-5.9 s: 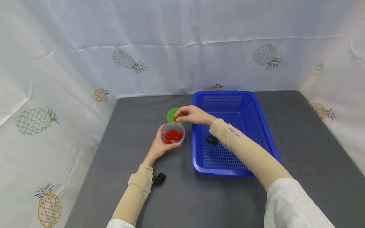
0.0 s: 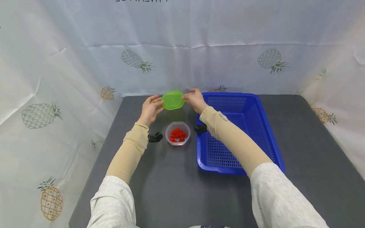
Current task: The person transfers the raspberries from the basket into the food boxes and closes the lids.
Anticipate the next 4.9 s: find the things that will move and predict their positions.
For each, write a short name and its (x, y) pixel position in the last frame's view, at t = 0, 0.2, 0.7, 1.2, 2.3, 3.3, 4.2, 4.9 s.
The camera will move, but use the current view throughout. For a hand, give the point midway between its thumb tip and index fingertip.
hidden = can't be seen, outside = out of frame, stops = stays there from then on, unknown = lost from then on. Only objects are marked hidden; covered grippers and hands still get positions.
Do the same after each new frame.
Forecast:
green plastic lid: (173, 100) (172, 99) (173, 102) (177, 121) (177, 130) stops
left hand: (159, 97) (160, 97) (164, 103) (166, 122) (165, 135) (170, 140) (171, 135) (169, 133)
right hand: (186, 92) (185, 92) (182, 101) (188, 123) (187, 133) (187, 137) (187, 138) (184, 138)

